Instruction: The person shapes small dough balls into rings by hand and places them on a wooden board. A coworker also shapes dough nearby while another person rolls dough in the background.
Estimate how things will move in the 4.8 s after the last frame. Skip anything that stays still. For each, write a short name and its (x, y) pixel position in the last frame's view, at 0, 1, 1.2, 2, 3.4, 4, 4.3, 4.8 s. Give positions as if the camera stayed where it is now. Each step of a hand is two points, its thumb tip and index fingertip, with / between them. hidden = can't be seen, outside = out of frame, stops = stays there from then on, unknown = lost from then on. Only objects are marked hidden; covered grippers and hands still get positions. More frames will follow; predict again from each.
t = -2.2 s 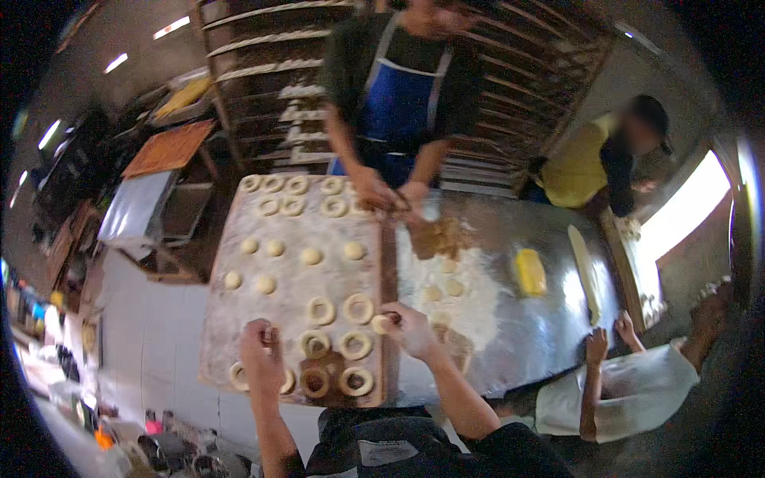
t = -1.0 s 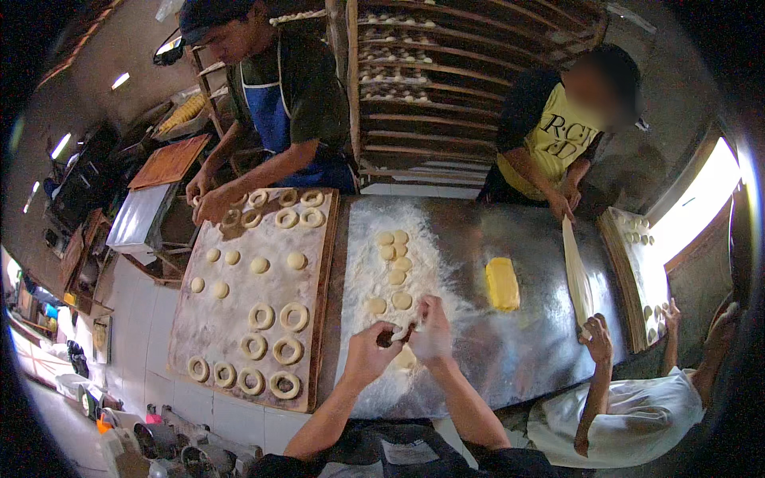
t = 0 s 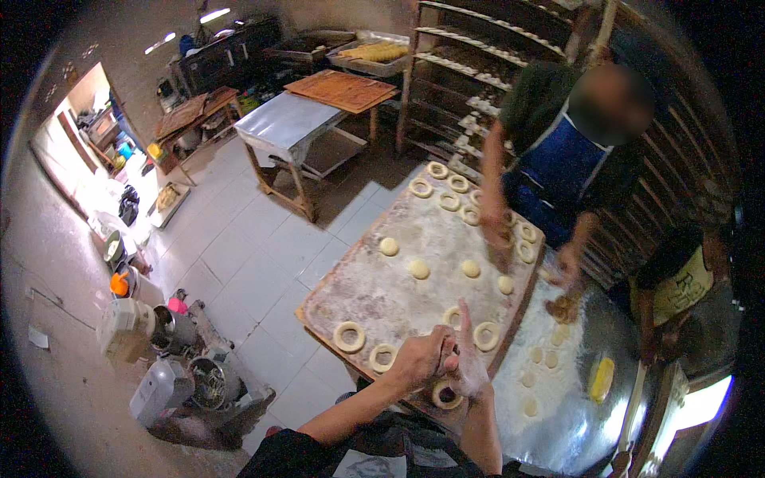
dough piece shaped into a ring: (453, 350) (369, 312) (345, 303) (322, 311) stops
dough piece shaped into a ring: (530, 406) (530, 406) (530, 406) (530, 406) (538, 401) (510, 394) (483, 390) (439, 350)
left hand: (449, 340)/(444, 335) (357, 295)/(358, 290) (347, 293)/(344, 285) (320, 309)/(305, 287) (536, 410)/(534, 395) (505, 384)/(502, 375) (468, 364)/(465, 358) (430, 329)/(431, 326)
right hand: (456, 350)/(444, 332) (369, 299)/(361, 298) (348, 291)/(344, 276) (382, 316)/(393, 287) (539, 388)/(561, 376) (530, 390)/(515, 371) (513, 383)/(485, 351) (448, 339)/(444, 317)

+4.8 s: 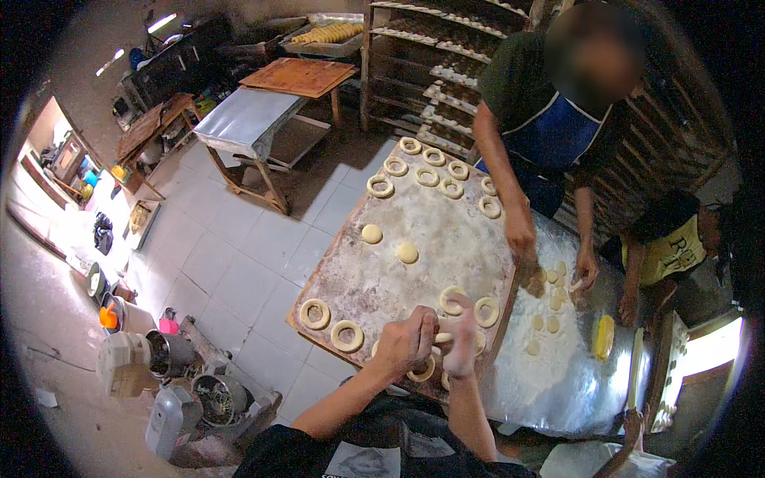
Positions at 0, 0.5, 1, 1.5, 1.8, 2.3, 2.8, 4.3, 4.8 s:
dough piece shaped into a ring: (442, 338) (416, 313) (393, 297) (401, 315) stops
dough piece shaped into a ring: (406, 253) (406, 253) (406, 253) (406, 253) (406, 253) (403, 261) (561, 369) (532, 361) (448, 340)
dough piece shaped into a ring: (372, 234) (372, 234) (372, 234) (377, 233) (368, 238) (375, 246) (498, 284) hidden hidden
left hand: (428, 317)/(429, 312) (416, 283)/(403, 268) (387, 293)/(380, 267) (379, 230)/(374, 224) (364, 235)/(365, 225) (375, 257)/(376, 241) (491, 293)/(491, 277) (524, 357)/(526, 341) (440, 325)/(440, 315)
right hand: (449, 324)/(440, 300) (427, 285)/(448, 266) (407, 302)/(420, 273) (427, 273)/(432, 257) (474, 295)/(474, 285) (404, 270)/(410, 256) (553, 367)/(559, 360) (546, 351)/(536, 323) (446, 346)/(445, 314)

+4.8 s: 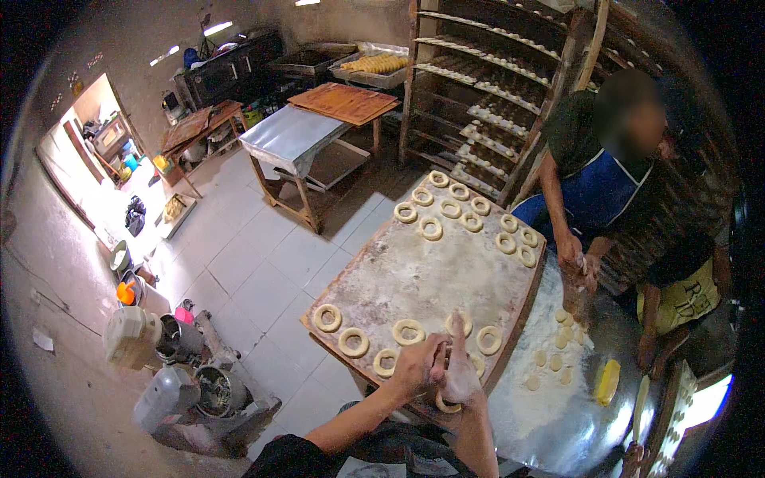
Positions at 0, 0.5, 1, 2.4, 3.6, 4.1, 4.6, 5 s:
dough piece shaped into a ring: (446, 356) (413, 324) (380, 311) stops
dough piece shaped into a ring: hidden hidden hidden (547, 395) (462, 344) (382, 297) (352, 286) (356, 284)
left hand: (441, 343)/(443, 334) (414, 316)/(414, 308) (381, 273)/(362, 255) (539, 396)/(542, 386) (461, 337)/(457, 331) (393, 291)/(389, 286) (356, 258)/(344, 245) (354, 296)/(343, 265)
right hand: (444, 362)/(448, 333) (423, 313)/(430, 289) (399, 280)/(426, 263) (540, 383)/(558, 366) (463, 353)/(464, 316) (397, 299)/(399, 271) (368, 255)/(390, 242) (359, 292)/(375, 257)

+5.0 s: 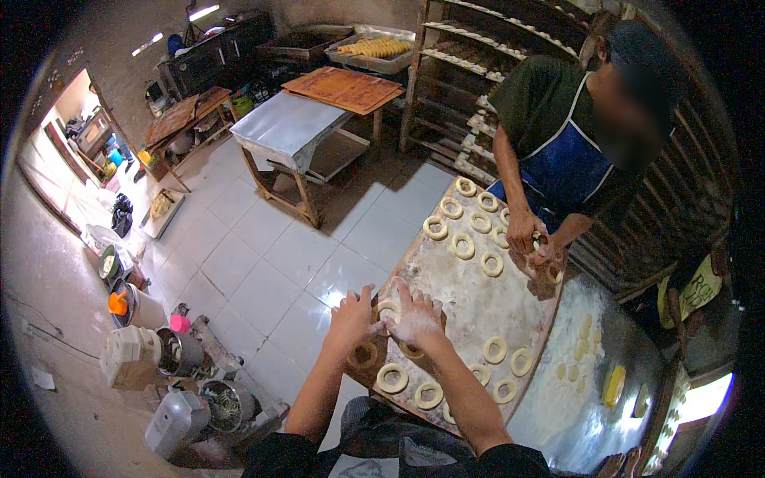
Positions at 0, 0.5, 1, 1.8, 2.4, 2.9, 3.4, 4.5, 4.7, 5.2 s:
dough piece shaped into a ring: hidden hidden (571, 371) (596, 401) (573, 405) (523, 363) (484, 329) (467, 330) stops
dough piece shaped into a ring: hidden hidden hidden hidden hidden hidden hidden (566, 386) (584, 395) (592, 392)
left hand: (382, 322)/(368, 288) (368, 313)/(359, 283) (518, 361)/(524, 348) (578, 400)/(594, 384) (553, 377)/(547, 374) (506, 340)/(501, 339) (484, 304)/(471, 289) (561, 386)/(557, 377) (575, 397)/(569, 389) (574, 385)/(582, 372)
right hand: (388, 318)/(403, 278) (418, 329)/(434, 297) (565, 376)/(570, 368) (587, 404)/(589, 383) (596, 394)/(572, 367) (533, 344)/(520, 321) (488, 306)/(503, 290) (557, 387)/(567, 375) (572, 397)/(584, 382) (591, 401)/(587, 376)

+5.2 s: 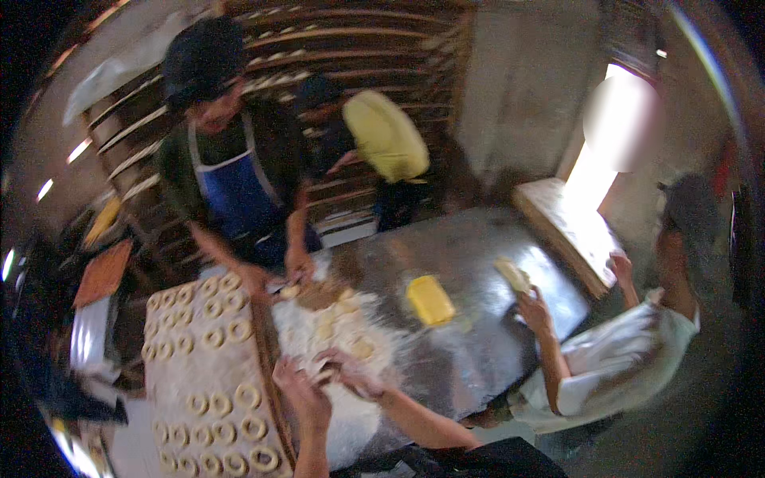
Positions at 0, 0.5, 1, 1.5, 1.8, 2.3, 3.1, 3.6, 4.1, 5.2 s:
dough piece shaped into a ring: (316, 373) (275, 398) (194, 409) (164, 397) (174, 405) stops
dough piece shaped into a ring: hidden hidden hidden hidden hidden hidden (362, 361) (325, 361) (229, 402) (165, 398)
left hand: (313, 375)/(300, 361) (268, 392)/(275, 384) (187, 397)/(192, 395) (171, 389)/(174, 387) (162, 390)/(152, 382) (188, 403)/(175, 387) (358, 367)/(355, 366) (323, 376)/(311, 355) (217, 392)/(218, 389) (153, 389)/(144, 386)
right hand: (337, 376)/(317, 356) (269, 390)/(259, 368) (194, 392)/(195, 375) (160, 389)/(164, 370) (175, 383)/(177, 351) (278, 386)/(277, 375) (366, 370)/(365, 344) (340, 363)/(328, 345) (229, 359)/(215, 354) (157, 385)/(162, 354)

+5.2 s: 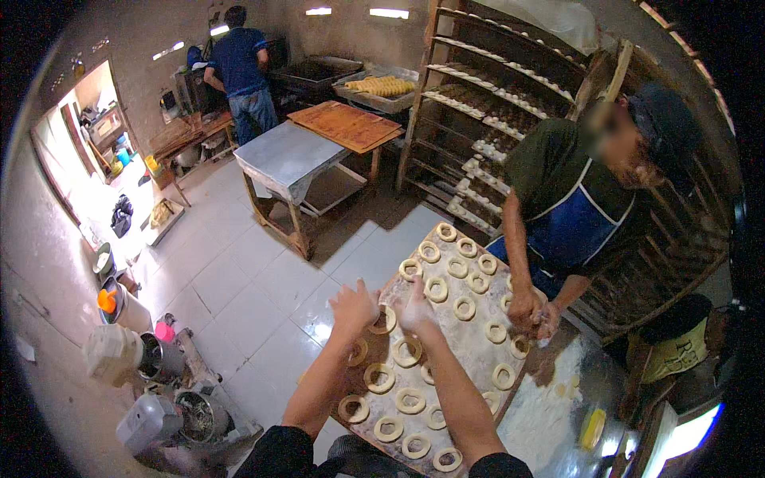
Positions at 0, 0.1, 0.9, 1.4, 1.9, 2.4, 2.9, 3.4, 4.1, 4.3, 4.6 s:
dough piece shaped into a ring: hidden hidden (553, 386) (574, 426) (562, 430) (509, 398) (470, 350) (452, 344) stops
left hand: (374, 296)/(359, 279) (371, 309)/(358, 289) (519, 393)/(525, 383) (575, 429)/(570, 418) (554, 426)/(561, 403) (501, 382)/(497, 369) (470, 342)/(472, 333) (462, 310)/(450, 292) (373, 316)/(365, 293) (364, 321)/(357, 294) (370, 316)/(363, 289)
right hand: (388, 300)/(417, 279) (381, 314)/(411, 283) (547, 388)/(551, 383) (562, 424)/(576, 407) (577, 415)/(567, 397) (533, 383)/(514, 359) (484, 347)/(484, 326) (469, 316)/(500, 309) (380, 348)/(381, 328) (374, 352)/(376, 331) (462, 391)/(464, 375)

